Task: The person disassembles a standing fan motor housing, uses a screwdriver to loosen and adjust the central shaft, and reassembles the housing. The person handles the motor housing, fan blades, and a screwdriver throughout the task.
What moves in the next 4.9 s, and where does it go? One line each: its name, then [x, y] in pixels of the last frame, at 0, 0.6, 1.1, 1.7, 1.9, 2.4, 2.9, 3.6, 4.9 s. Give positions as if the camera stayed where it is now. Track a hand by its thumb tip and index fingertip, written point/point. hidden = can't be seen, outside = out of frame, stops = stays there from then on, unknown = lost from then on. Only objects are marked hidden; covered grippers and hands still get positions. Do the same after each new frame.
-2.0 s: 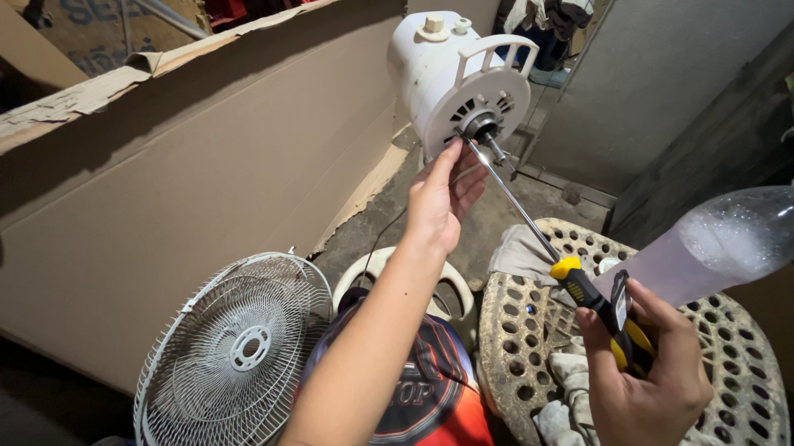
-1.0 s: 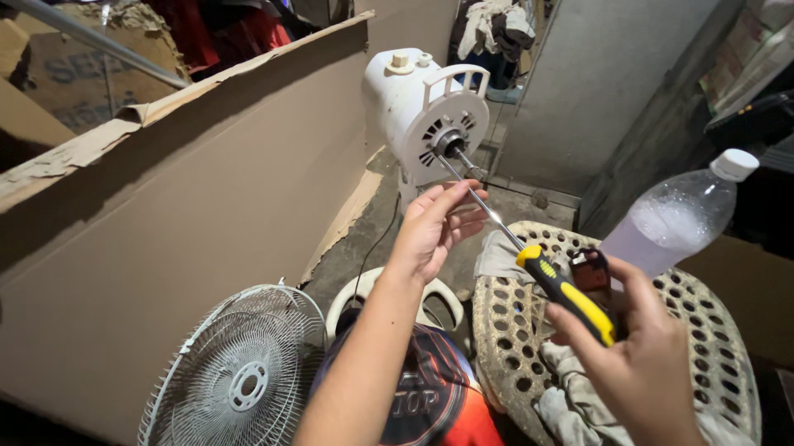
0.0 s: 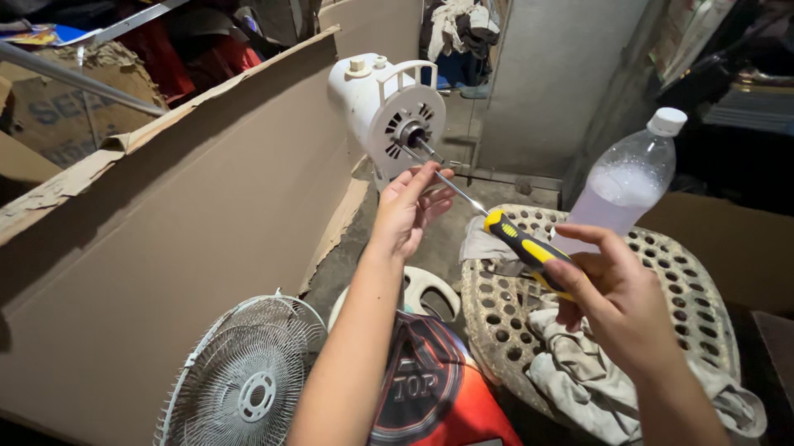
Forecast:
yellow and black screwdriver: [495, 221] [491, 223] [491, 211] [495, 200] [487, 209] [481, 212] [491, 204] [487, 211] [491, 214]
right hand: [556, 268]/[557, 236] [538, 299]/[554, 247] [554, 258]/[573, 270] [569, 275]/[583, 219] [568, 268]/[562, 226] [549, 314]/[555, 242] [585, 252]/[560, 283] [557, 293]/[575, 261] [548, 266]/[547, 221]

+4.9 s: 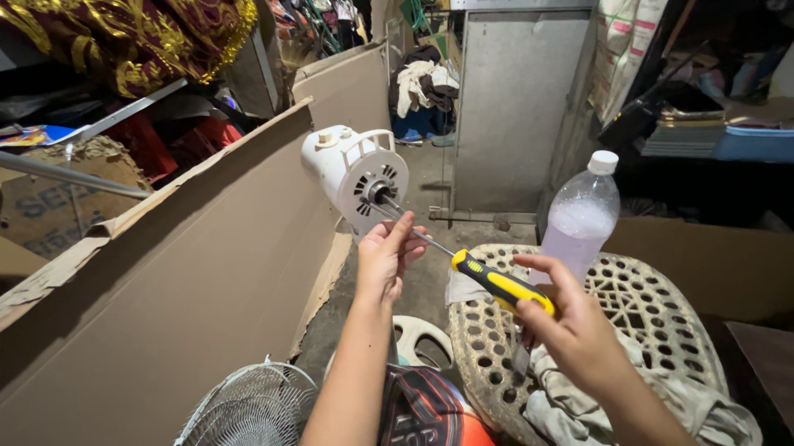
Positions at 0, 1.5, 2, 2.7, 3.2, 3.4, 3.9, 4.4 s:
yellow and black screwdriver: [462, 260] [476, 269] [468, 281] [465, 261] [464, 262] [466, 258] [463, 257] [461, 266]
left hand: [406, 215]/[407, 225] [371, 219]/[347, 174] [369, 217]/[348, 176] [394, 230]/[403, 218] [403, 226]/[404, 211] [399, 221]/[404, 209] [396, 224]/[403, 211] [391, 225]/[401, 212]
right hand: [517, 304]/[510, 262] [505, 313]/[525, 271] [515, 289]/[490, 319] [512, 309]/[518, 249] [504, 313]/[504, 265] [512, 293]/[503, 284] [521, 319]/[523, 270] [548, 327]/[538, 254]

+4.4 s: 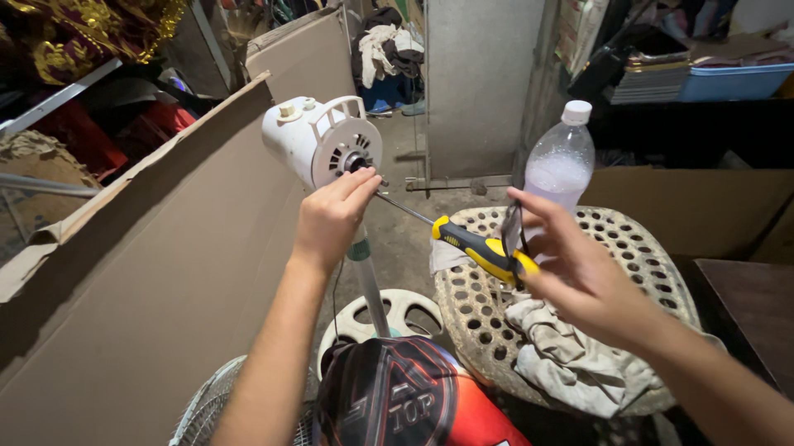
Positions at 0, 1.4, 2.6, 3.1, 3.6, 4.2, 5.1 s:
yellow and black screwdriver: [442, 228] [457, 228] [537, 274] [498, 290] [486, 285] [466, 278] [466, 278]
white fan motor housing: [321, 142] [303, 140] [297, 143] [303, 141] [301, 138] [318, 146] [309, 146]
left hand: [365, 194]/[374, 179] [318, 180]/[281, 145] [329, 198]/[308, 167] [325, 201]/[312, 169] [328, 204]/[308, 170] [332, 193]/[236, 126] [342, 167]/[228, 134]
right hand: [534, 278]/[519, 207] [536, 250]/[517, 266] [573, 299]/[575, 290] [500, 286]/[512, 275] [413, 231]/[409, 230] [476, 284]/[486, 248] [376, 175]/[359, 104]

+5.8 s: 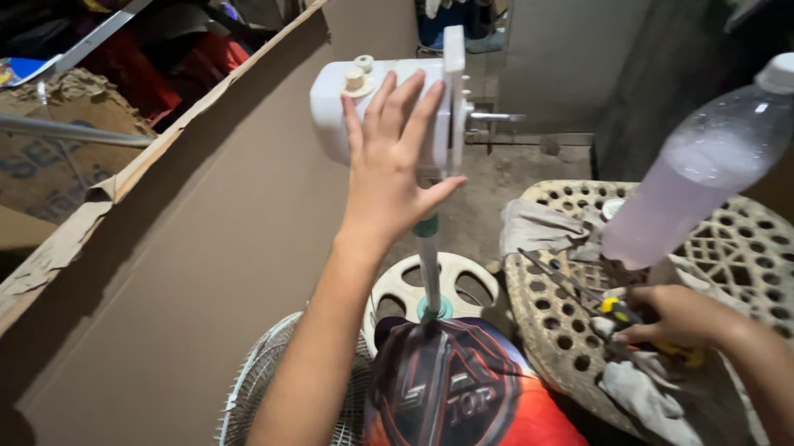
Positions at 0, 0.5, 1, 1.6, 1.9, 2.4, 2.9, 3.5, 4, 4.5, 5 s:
yellow and black screwdriver: [612, 306] [629, 241] [605, 203] [615, 195] [625, 183] [626, 163] [617, 163] [624, 169] [625, 170] [618, 165] [609, 175]
left hand: [463, 187]/[439, 86] [468, 170]/[437, 77] [458, 167]/[440, 82] [460, 173]/[446, 86] [462, 177]/[446, 87] [462, 175]/[444, 85] [463, 176]/[441, 84] [457, 176]/[436, 86] [453, 175]/[434, 84] stops
right hand: [619, 334]/[631, 315] [638, 269]/[632, 255] [618, 225]/[608, 203] [635, 203]/[622, 205] [639, 213]/[639, 184] [626, 184]/[642, 163] [628, 183]/[640, 160] [615, 190]/[640, 179] [625, 189]/[638, 147] [624, 183]/[631, 159] [607, 190]/[621, 166]

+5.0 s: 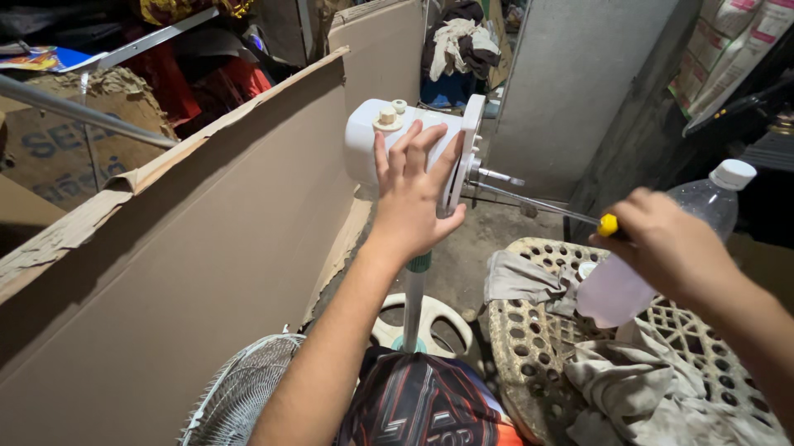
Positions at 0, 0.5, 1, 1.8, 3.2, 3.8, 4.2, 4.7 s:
yellow and black screwdriver: [608, 225] [603, 238] [606, 235] [609, 228] [604, 247] [609, 220] [607, 225] [602, 232]
left hand: [463, 210]/[463, 132] [461, 209]/[463, 133] [466, 206]/[452, 124] [476, 186]/[474, 171] [474, 188]/[472, 173] [473, 190]/[468, 181] stops
right hand: [599, 242]/[611, 223] [603, 259]/[614, 238] [594, 251]/[623, 247] [596, 251]/[619, 227] [611, 264]/[616, 246] [604, 238]/[625, 212] [612, 240]/[615, 221] [590, 248]/[604, 232]

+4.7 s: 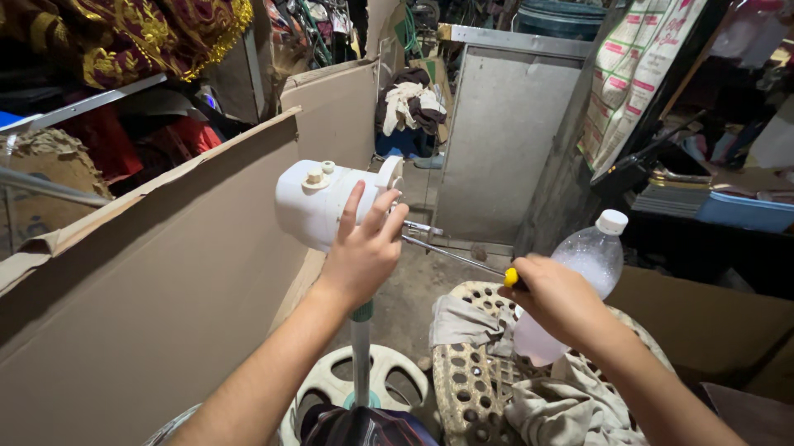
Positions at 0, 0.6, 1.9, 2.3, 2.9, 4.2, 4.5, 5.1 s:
yellow and black screwdriver: [511, 278] [513, 288] [518, 282] [519, 277] [522, 272] [535, 291] [626, 363] [616, 432]
left hand: [393, 245]/[389, 239] [392, 236]/[391, 222] [394, 238]/[392, 228] [397, 237]/[391, 231] [397, 235]/[391, 232] [407, 240]/[406, 231] [491, 329]/[486, 320] [571, 445]/[563, 431]
right hand: [501, 294]/[514, 278] [509, 307]/[511, 279] [518, 297]/[531, 280] [528, 297]/[525, 265] [523, 288]/[529, 264] [537, 307]/[535, 278] [630, 384]/[622, 351] outside/[614, 422]

